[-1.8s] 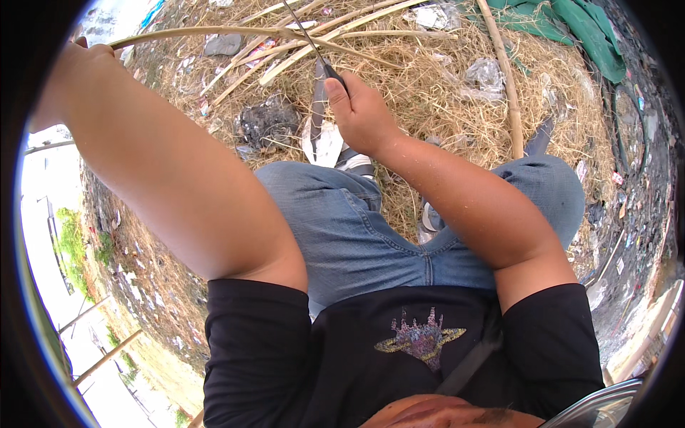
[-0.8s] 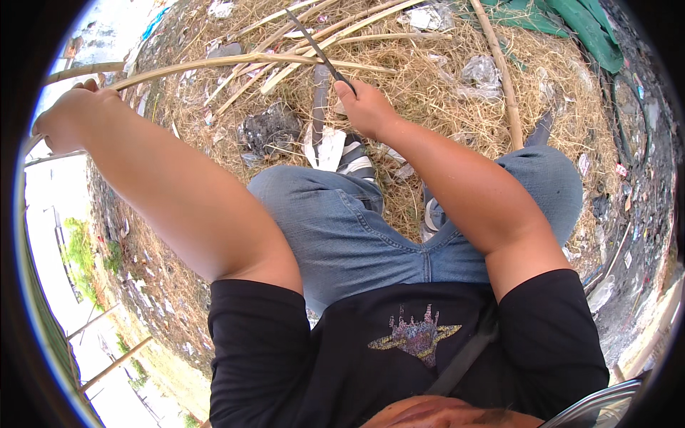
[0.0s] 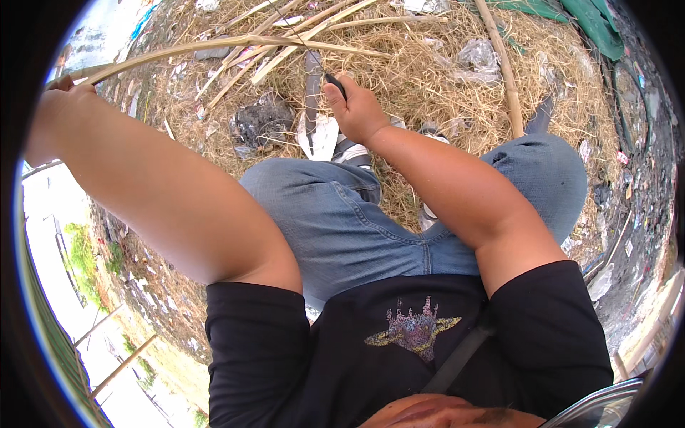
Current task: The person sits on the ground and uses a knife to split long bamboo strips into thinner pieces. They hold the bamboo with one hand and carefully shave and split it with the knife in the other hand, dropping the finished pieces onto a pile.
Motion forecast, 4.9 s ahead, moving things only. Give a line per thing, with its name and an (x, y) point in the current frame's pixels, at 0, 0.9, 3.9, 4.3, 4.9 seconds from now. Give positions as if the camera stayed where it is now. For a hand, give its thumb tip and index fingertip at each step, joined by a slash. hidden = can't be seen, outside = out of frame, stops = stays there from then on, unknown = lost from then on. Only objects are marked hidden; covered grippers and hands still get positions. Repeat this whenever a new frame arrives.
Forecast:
black-handled knife: (316, 62) (349, 56) (339, 55) (331, 31) outside
long split bamboo strip: (177, 49) (172, 55) hidden (168, 40) (82, 50)
right hand: (327, 83)/(332, 94) (350, 83)/(357, 92) (347, 84)/(353, 93) (329, 60)/(334, 77) (236, 31)/(261, 12)

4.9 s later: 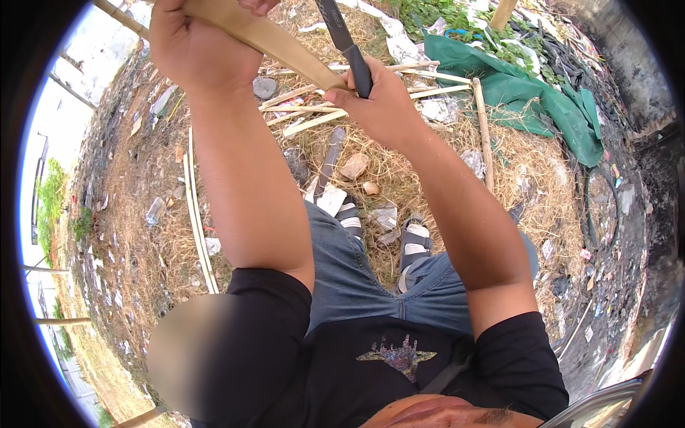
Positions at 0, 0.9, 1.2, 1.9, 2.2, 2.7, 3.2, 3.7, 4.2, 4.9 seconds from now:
black-handled knife: (342, 37) (628, 111) (617, 117) (449, 132) (388, 109) (372, 124) (350, 126) (360, 133) (368, 129) (326, 132)
long split bamboo strip: (252, 30) (507, 55) (515, 44) (285, 60) (304, 54) (291, 58) (297, 63) (302, 62) (292, 64) (258, 86)
left hand: outside (479, 90)/(443, 72) (355, 10)/(390, 16) (136, 14)/outside outside (170, 7)/(226, 2) (177, 19)/(228, 12) (213, 2)/(234, 2) (187, 5)/outside (151, 76)/(175, 54)
right hand: (326, 97)/(343, 91) (612, 68)/(611, 78) (613, 92)/(607, 85) (436, 137)/(431, 150) (386, 135)/(383, 148) (375, 148)/(371, 162) (356, 150)/(352, 160) (361, 155)/(355, 166) (365, 152)/(354, 166) (329, 157)/(327, 169)

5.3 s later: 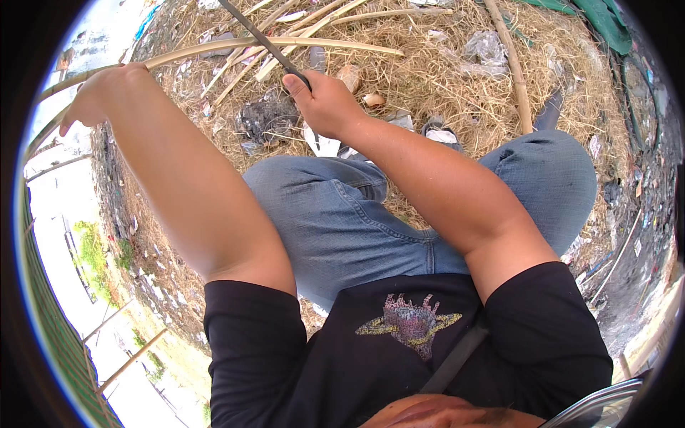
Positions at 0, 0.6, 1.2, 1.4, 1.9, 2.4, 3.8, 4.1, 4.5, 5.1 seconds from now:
black-handled knife: (275, 53) (307, 58) (321, 56) (336, 54) (307, 54) (379, 66) outside outside outside outside
long split bamboo strip: (184, 52) (189, 48) (185, 50) (184, 54) (182, 41) (189, 44) (109, 122) (149, 14) outside hidden
left hand: (72, 136)/(90, 96) (71, 131)/(88, 86) (70, 122)/(96, 80) (72, 137)/(93, 87) (63, 128)/(89, 72) (61, 129)/(88, 67) (65, 321)/(49, 285) (63, 239)/(50, 200) (226, 160)/(242, 160) (271, 259)/(266, 267)
right hand: (293, 77)/(304, 95) (313, 82)/(319, 95) (332, 82)/(341, 98) (340, 82)/(346, 96) (327, 79)/(334, 93) (368, 84)/(372, 100) outside/(507, 6) (559, 2)/(553, 26) (578, 19)/(570, 37) outside/(552, 22)

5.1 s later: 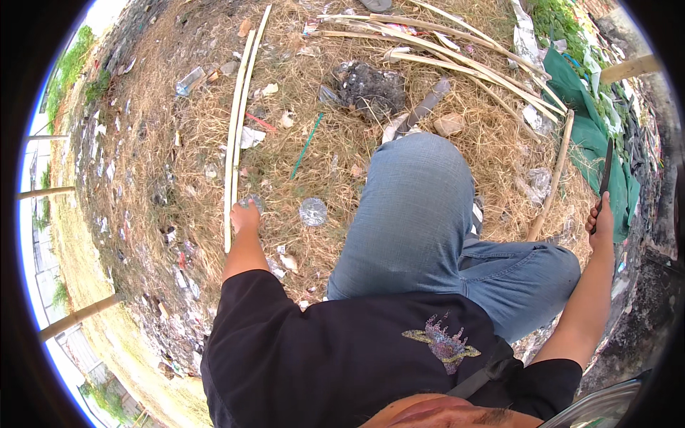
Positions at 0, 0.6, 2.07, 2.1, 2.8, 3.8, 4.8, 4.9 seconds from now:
black-handled knife: (605, 182) (585, 195) (582, 141) (583, 141) (545, 119) (676, 205) (646, 192) (614, 173)
long split bamboo strip: (232, 134) (232, 134) (293, 60) (299, 55) (472, 105) (645, 116) (582, 41) outside
left hand: (251, 201)/(237, 204) (234, 199)/(227, 201) (227, 188)/(223, 193) (227, 184)/(223, 190) (510, 137)/(469, 115) (569, 207)/(560, 188) unknown
right hand: (606, 191)/(598, 206) (589, 209)/(587, 229) (572, 169)/(572, 178) (570, 164)/(572, 171) (539, 166)/(546, 163) (644, 199)/(641, 210) (655, 175)/(647, 166) (618, 158)/(605, 153)

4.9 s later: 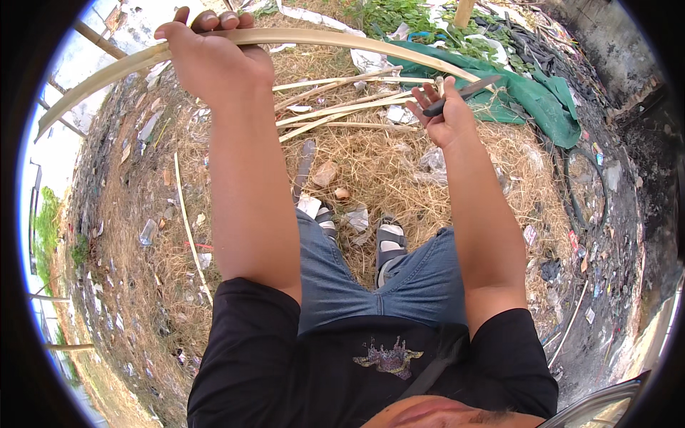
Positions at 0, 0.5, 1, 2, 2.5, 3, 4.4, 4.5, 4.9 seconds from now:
black-handled knife: (460, 93) (372, 124) (325, 148) (299, 142) (298, 135) (311, 137) (296, 142) (333, 147) (301, 144)
long split bamboo strip: (273, 35) (221, 103) (241, 109) (238, 116) (243, 106) stops
left hand: (172, 32)/(188, 13) (140, 70)/(158, 77) (169, 84)/(190, 87) (162, 93)/(183, 97) (166, 80)/(191, 84) (169, 89)/(190, 89) (171, 86)/(186, 84) (176, 81)/(192, 81) (172, 85)/(187, 84)
right hand: (448, 78)/(437, 87) (368, 142)/(372, 154) (325, 165)/(325, 175) (305, 160)/(310, 175) (304, 158)/(310, 172) (314, 157)/(317, 174) (302, 166)/(310, 179) (334, 162)/(334, 175) (312, 168)/(316, 177)

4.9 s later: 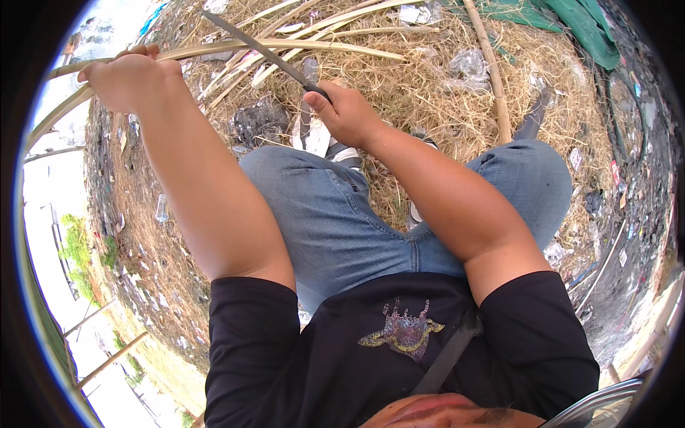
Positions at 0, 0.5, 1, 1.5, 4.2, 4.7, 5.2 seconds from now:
black-handled knife: (287, 68) (320, 60) (358, 62) (374, 70) (286, 101) (285, 99) (329, 103)
long split bamboo strip: (198, 49) (199, 47) (200, 44) (202, 45) hidden (162, 118) (166, 118)
left hand: (91, 82)/(114, 66) (90, 78)/(113, 66) (91, 70)/(118, 52) (89, 74)/(112, 63) unknown
right hand: (307, 95)/(317, 104) (331, 87)/(338, 98) (357, 76)/(359, 96) (373, 86)/(373, 105) (304, 116)/(311, 136) (294, 118)/(304, 134) (332, 110)/(343, 126)

